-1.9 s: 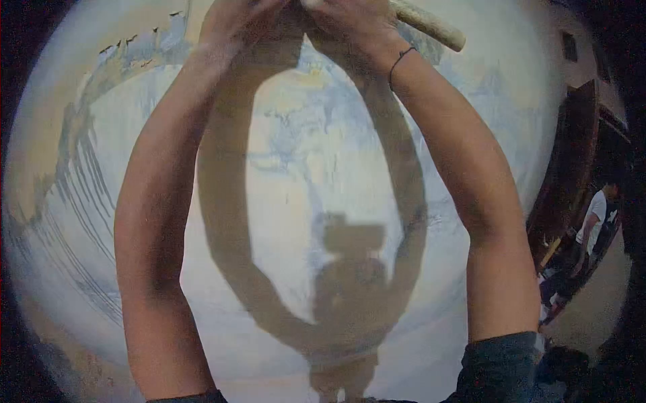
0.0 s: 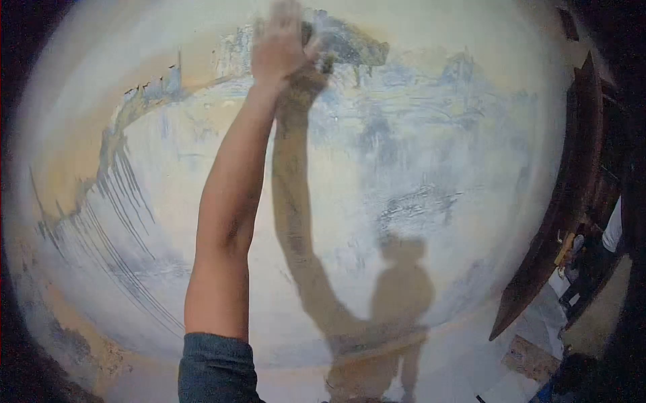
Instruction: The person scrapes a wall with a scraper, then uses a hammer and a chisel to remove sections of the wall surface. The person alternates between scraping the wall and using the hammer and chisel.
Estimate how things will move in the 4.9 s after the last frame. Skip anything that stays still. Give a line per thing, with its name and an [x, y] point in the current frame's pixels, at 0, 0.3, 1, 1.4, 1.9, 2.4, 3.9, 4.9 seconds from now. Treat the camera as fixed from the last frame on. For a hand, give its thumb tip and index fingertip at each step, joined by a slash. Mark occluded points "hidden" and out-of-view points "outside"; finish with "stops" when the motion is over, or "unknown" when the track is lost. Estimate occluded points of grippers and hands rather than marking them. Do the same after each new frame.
wooden-handled metal scraper: hidden hidden [279, 148] [248, 86] [248, 85] [244, 66] [234, 56] [228, 88]

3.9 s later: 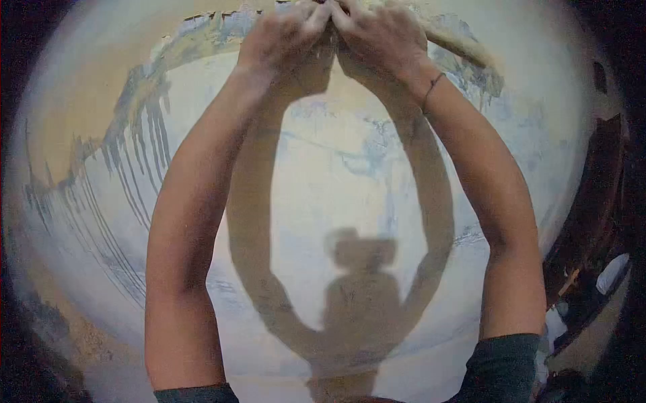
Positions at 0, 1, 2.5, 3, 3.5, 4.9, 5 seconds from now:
wooden-handled metal scraper: [406, 26] [385, 59] hidden outside hidden hidden hidden
left hand: [316, 23]/[322, 8] [288, 56]/[297, 42] unknown
right hand: [349, 28]/[338, 4] [329, 63]/[324, 49] unknown

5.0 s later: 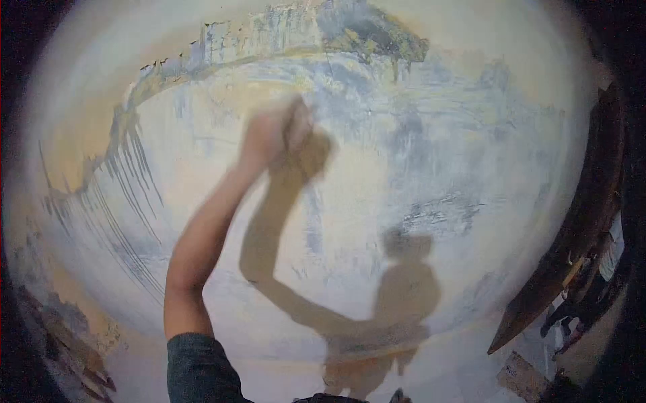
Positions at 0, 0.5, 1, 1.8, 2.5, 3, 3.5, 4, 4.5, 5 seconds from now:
wooden-handled metal scraper: hidden [377, 206] [287, 38] [293, 23] [276, 54] [278, 19] [257, 42] [247, 49] [269, 36] [324, 93]
left hand: [303, 122]/[297, 119] [274, 215]/[275, 197] [219, 69]/[221, 46] [221, 38]/[226, 26] [215, 58]/[214, 43] [203, 52]/[202, 39] [188, 61]/[186, 45] [195, 27]/[198, 35] [186, 49]/[188, 52] [243, 36]/[229, 13]
right hand: [390, 394]/[394, 391] [351, 215]/[344, 198] [247, 52]/[236, 45] [253, 41]/[245, 33] [243, 63]/[237, 52] [265, 23]/[279, 19] [215, 56]/[207, 45] [204, 40]/[205, 28] [237, 21]/[243, 8] [313, 89]/[327, 75]

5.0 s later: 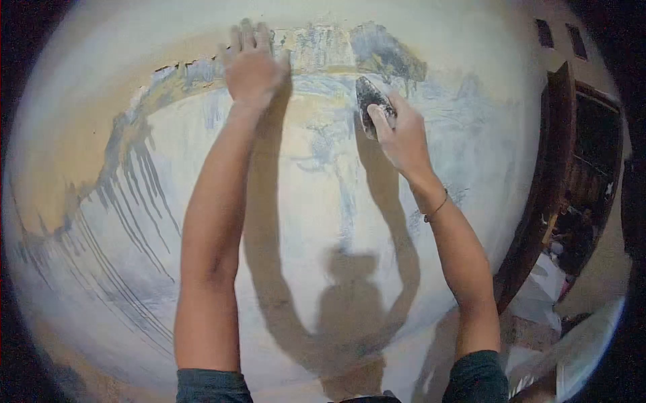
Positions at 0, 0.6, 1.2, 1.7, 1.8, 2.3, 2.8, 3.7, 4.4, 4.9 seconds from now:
wooden-handled metal scraper: [380, 113] [285, 68] [281, 54] [288, 81] [283, 78] [279, 45] [332, 134] hidden hidden [409, 346]
left hand: [284, 50]/[271, 24] [214, 92]/[218, 69] [212, 67]/[215, 49] [213, 95]/[222, 78] [213, 91]/[219, 75] [218, 58]/[217, 33] [229, 74]/[233, 49] [247, 17]/[218, 28] [246, 30]/[232, 29] [189, 90]/[172, 81]
right hand: [373, 108]/[380, 97] [241, 85]/[232, 80] [234, 72]/[236, 62] [246, 90]/[242, 85] [241, 90]/[238, 84] [231, 46]/[230, 33] [293, 119]/[292, 107] [437, 393]/[442, 390] [431, 379]/[440, 370] [406, 344]/[406, 336]

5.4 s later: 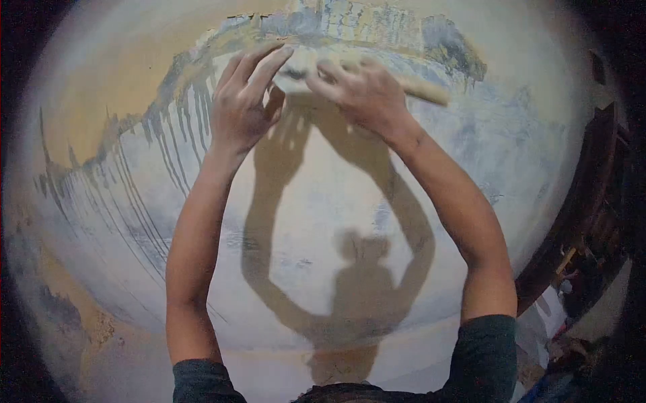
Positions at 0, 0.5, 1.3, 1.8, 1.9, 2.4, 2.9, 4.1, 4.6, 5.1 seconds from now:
wooden-handled metal scraper: [368, 81] [358, 59] [350, 34] [346, 31] [332, 51] [318, 22] [319, 24] [314, 48] [298, 12] [305, 35]
left hand: [274, 82]/[291, 50] [290, 44]/[300, 33] [283, 31]/[284, 21] [268, 28]/[271, 18] [258, 50]/[262, 42] [249, 27]/[253, 20] [248, 12]/[255, 3] [245, 49]/[251, 41] [242, 28]/[239, 20] [232, 43]/[238, 32]
right hand: [334, 91]/[315, 77] [318, 56]/[314, 47] [304, 30]/[305, 26] [299, 27]/[297, 22] [290, 45]/[289, 40] [274, 26]/[275, 22] [275, 15]/[278, 10] [273, 45]/[273, 38] [253, 21]/[249, 9] [259, 37]/[258, 32]

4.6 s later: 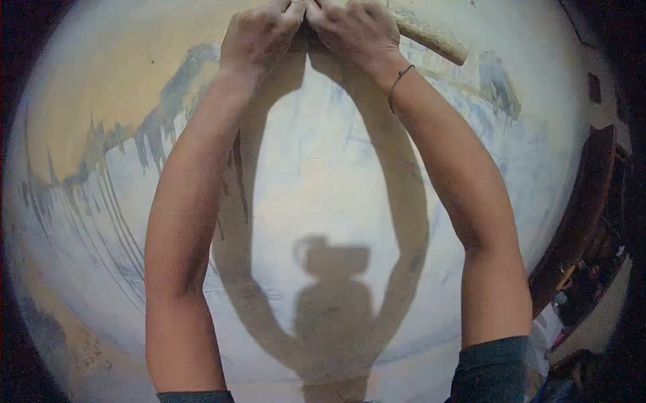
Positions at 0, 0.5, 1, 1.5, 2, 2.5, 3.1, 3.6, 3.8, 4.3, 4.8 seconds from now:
wooden-handled metal scraper: [384, 20] [384, 52] outside [379, 31] outside [353, 27] [343, 26] outside outside [418, 271] outside
left hand: [303, 21]/[299, 10] [279, 41]/[291, 27] [306, 2]/outside [288, 34]/[291, 21] outside [255, 41]/[259, 26] [232, 29]/[238, 17] outside outside [281, 363]/[283, 348] outside
right hand: [317, 17]/outside [323, 40]/[323, 33] outside [317, 39]/[314, 27] outside [292, 34]/[292, 29] [279, 17]/[278, 14] outside outside [413, 293]/[415, 281] outside

